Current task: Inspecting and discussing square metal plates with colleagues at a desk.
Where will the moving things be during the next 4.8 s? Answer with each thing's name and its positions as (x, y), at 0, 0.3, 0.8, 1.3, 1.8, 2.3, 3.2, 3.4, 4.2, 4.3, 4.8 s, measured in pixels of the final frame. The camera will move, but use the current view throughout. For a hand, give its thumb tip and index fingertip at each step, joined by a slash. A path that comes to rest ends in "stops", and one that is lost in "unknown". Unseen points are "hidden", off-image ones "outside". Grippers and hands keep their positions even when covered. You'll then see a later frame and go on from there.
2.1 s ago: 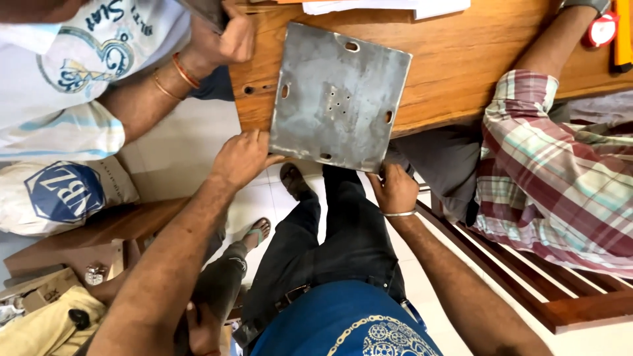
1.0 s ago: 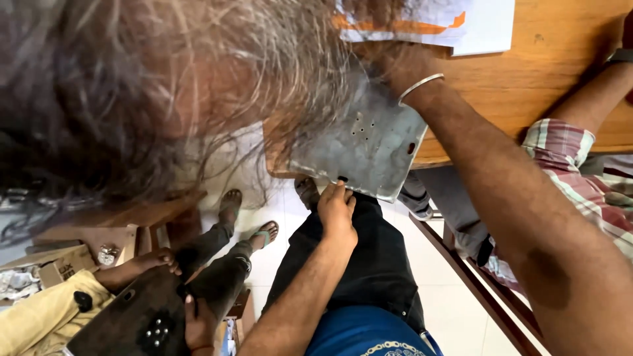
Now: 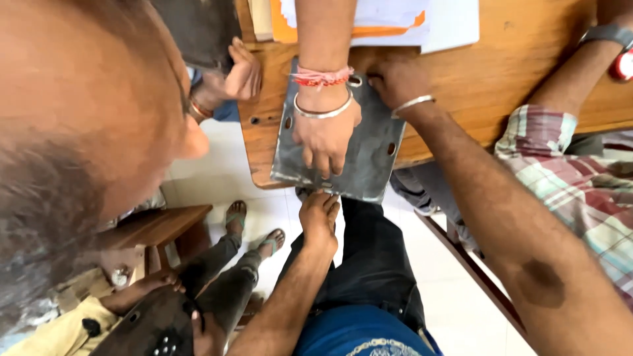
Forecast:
grey square metal plate with slots: (356, 143) (358, 141) (362, 138) (362, 135) (367, 138) (359, 136) (362, 134) (363, 134) (364, 134) (364, 134) (368, 130)
left hand: (324, 195)/(324, 189) (325, 190)/(325, 189) (325, 188)/(324, 189) (324, 187)/(323, 188) (324, 186)/(324, 188) (327, 184)/(325, 188) (318, 186)/(324, 187) (319, 186)/(325, 186) (319, 187)/(326, 188) (319, 186)/(326, 187) (324, 180)/(325, 185)
right hand: (370, 79)/(371, 73) (354, 69)/(357, 59) (352, 66)/(360, 63) (357, 65)/(364, 65) (359, 69)/(367, 66) (355, 67)/(362, 65) (361, 65)/(367, 66) (358, 65)/(365, 67) (363, 67)/(367, 67) (360, 67)/(365, 65) (357, 62)/(364, 59)

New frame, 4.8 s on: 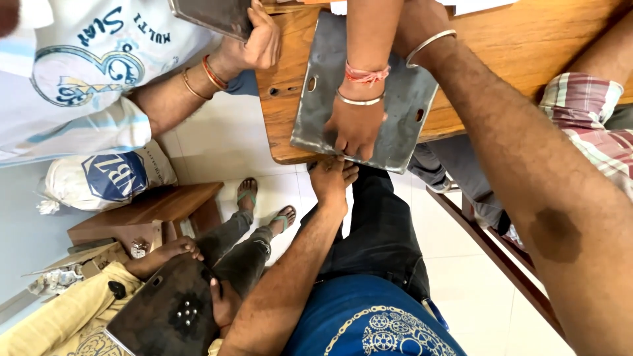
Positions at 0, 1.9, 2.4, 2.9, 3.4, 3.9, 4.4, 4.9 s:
grey square metal plate with slots: (390, 101) (368, 101) (367, 91) (371, 114) (373, 101) (393, 107) (381, 93) (383, 93)
left hand: (341, 155)/(342, 160) (338, 171)/(352, 162) (347, 151)/(354, 155) (350, 148)/(355, 157) (347, 146)/(350, 153) (311, 91)/(326, 90) (330, 75)/(320, 66) (330, 103)/(313, 94)
right hand: (381, 25)/(388, 22) (383, 36)/(372, 25) (388, 29)/(395, 22) (387, 38)/(388, 33) (410, 45)/(414, 37) (436, 118)/(450, 120) (431, 108)/(442, 114) (420, 138)/(433, 135)

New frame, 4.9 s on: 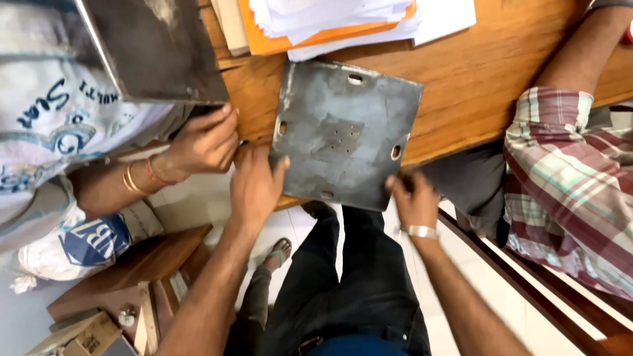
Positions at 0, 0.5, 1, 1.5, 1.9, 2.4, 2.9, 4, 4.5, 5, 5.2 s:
grey square metal plate with slots: (343, 137) (338, 158) (338, 156) (339, 155) (337, 151) (344, 142) (344, 138) (351, 148) (352, 148) (340, 147) (335, 150)
left hand: (288, 158)/(269, 150) (294, 225)/(267, 190) (287, 224)/(266, 197) (287, 220)/(267, 204) (283, 219)/(266, 207) (285, 211)/(266, 199) (286, 211)/(272, 176) (343, 202)/(345, 200) (343, 201)/(348, 206) (342, 202)/(343, 198) (340, 199)/(341, 196)
right hand: (390, 177)/(402, 171) (382, 222)/(399, 191) (381, 223)/(397, 195) (382, 220)/(396, 194) (384, 215)/(397, 190) (384, 209)/(399, 189) (384, 208)/(399, 188) (409, 152)/(420, 151) (408, 154)/(420, 154) (373, 100)/(376, 81) (347, 102)/(358, 87)

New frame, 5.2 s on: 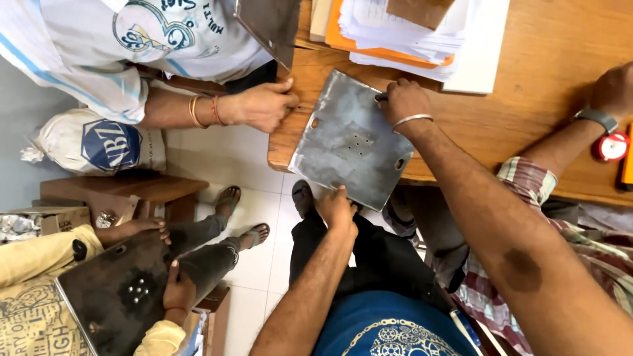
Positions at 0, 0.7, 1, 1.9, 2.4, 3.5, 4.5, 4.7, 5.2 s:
grey square metal plate with slots: (355, 142) (373, 145) (386, 122) (394, 109) (394, 119) (385, 119) (365, 150) stops
left hand: (343, 187)/(344, 187) (332, 155)/(323, 147) (342, 139)/(331, 125) (323, 168)/(312, 143) (320, 178)/(310, 157) (315, 176)/(303, 163) (317, 210)/(308, 199) (317, 215)/(309, 206) (276, 222)/(270, 224)
right hand: (379, 105)/(391, 96) (407, 192)/(423, 196) (408, 177)/(426, 181) (409, 194)/(433, 184) (392, 204)/(408, 195) (393, 204)/(407, 196) (406, 267)/(416, 263) (411, 233)/(421, 229) (411, 228)/(418, 225)

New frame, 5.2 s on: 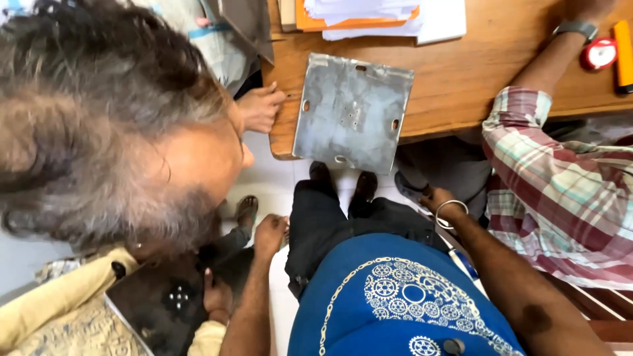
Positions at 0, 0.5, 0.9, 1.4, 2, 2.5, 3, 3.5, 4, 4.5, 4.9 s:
grey square metal plate with slots: (352, 114) (352, 114) (352, 114) (352, 114) (352, 114) (346, 117) (344, 106) (348, 110) (352, 116) (343, 82) (340, 66)
left hand: (287, 220)/(283, 224) (283, 244)/(282, 251) (321, 213)/(317, 213) (319, 211)/(315, 212) (347, 175)/(349, 167) (348, 147)/(361, 147) (358, 167)/(366, 162) (363, 170)/(363, 168) (335, 163)/(323, 158) (313, 117)/(296, 111) (316, 118)/(293, 103)
right hand: (419, 200)/(425, 197) (422, 194)/(428, 191) (425, 184)/(430, 178) (423, 181)/(429, 174) (428, 185)/(432, 178) (431, 188)/(438, 181) (424, 175)/(429, 167) (399, 97)/(407, 71) (399, 154)/(426, 144) (359, 174)/(380, 177) (365, 162)/(385, 161)

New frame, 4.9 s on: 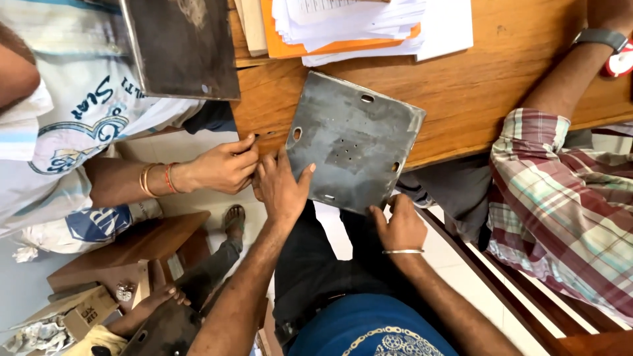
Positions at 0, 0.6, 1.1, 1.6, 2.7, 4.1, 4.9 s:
left hand: (311, 168)/(281, 149) (312, 207)/(281, 174) (305, 204)/(283, 176) (303, 202)/(288, 184) (301, 199)/(286, 187) (299, 200)/(281, 177) (309, 218)/(300, 207)
right hand: (371, 210)/(393, 207) (382, 211)/(407, 178) (386, 210)/(406, 180) (387, 206)/(404, 187) (390, 205)/(405, 193) (398, 146)/(409, 148) (409, 207)/(415, 198)

